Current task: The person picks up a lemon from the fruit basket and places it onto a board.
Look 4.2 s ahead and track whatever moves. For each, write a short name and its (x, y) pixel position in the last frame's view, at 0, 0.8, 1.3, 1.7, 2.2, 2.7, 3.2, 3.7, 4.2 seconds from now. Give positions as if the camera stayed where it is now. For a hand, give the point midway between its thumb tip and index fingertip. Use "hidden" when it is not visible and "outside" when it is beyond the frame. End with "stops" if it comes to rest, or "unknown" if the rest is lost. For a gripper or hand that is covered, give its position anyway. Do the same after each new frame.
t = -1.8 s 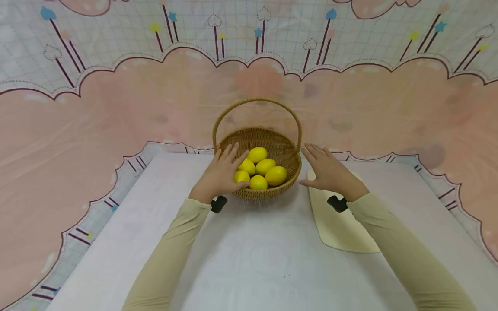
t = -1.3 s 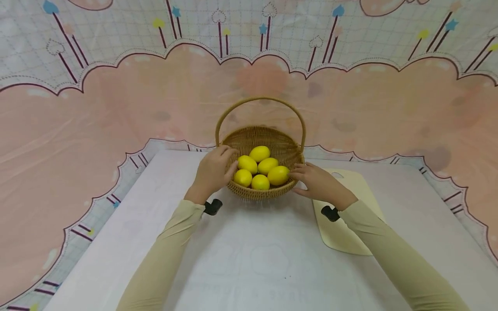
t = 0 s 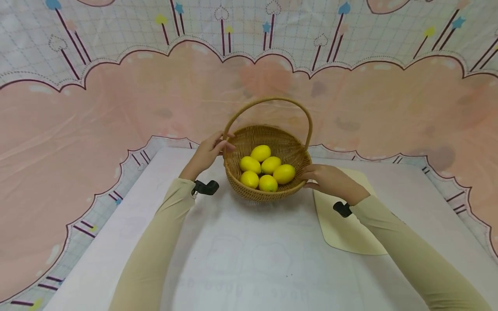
right hand: (297, 185) (297, 183) (300, 165) (287, 152) (277, 158) (275, 165) (276, 170) stops

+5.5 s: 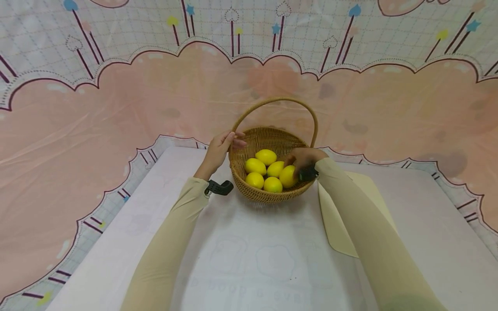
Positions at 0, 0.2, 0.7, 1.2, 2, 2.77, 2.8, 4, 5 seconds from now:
yellow lemon: (289, 176) (289, 177) (290, 177) (287, 169) (281, 154) (296, 154) (297, 154) (349, 169) (365, 180)
right hand: (282, 173) (282, 173) (281, 174) (280, 166) (276, 152) (292, 153) (294, 153) (346, 169) (363, 177)

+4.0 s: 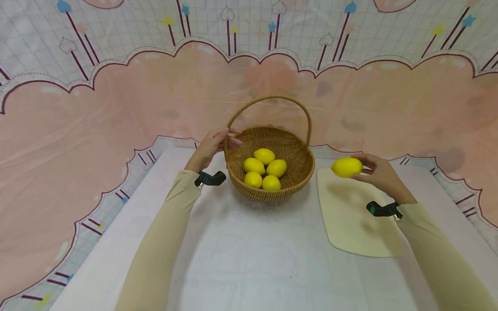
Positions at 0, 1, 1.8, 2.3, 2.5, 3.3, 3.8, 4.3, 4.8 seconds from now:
yellow lemon: (347, 167) (364, 177) (369, 179) (365, 180) (366, 180) (363, 181) stops
right hand: (344, 166) (361, 175) (365, 177) (359, 179) stops

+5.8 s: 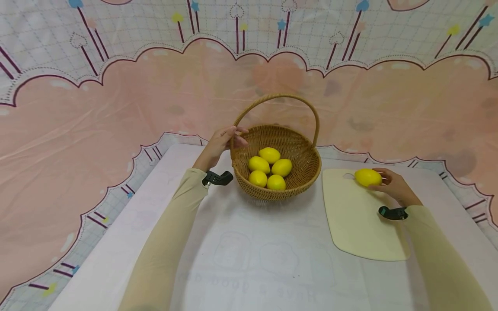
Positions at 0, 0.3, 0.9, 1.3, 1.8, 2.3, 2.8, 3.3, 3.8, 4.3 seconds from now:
right hand: (363, 177) (364, 176) (364, 181) (366, 183) (370, 178) (360, 157) (325, 148) (289, 152) (269, 152) (255, 163)

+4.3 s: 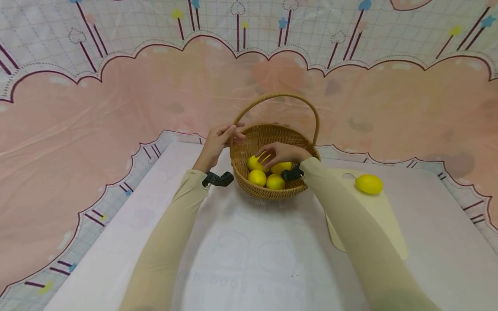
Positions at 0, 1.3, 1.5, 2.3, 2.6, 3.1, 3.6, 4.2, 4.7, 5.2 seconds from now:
right hand: (255, 162) (255, 177) stops

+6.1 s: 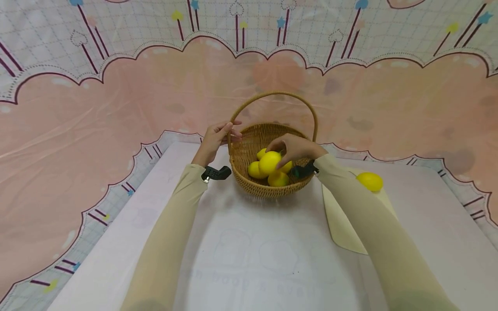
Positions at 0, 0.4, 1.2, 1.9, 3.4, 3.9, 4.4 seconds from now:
yellow lemon: (270, 162) (279, 154) (331, 154) (339, 171) (340, 177) stops
right hand: (265, 161) (276, 152) (327, 154) (335, 171) (336, 176) (339, 177) (340, 177)

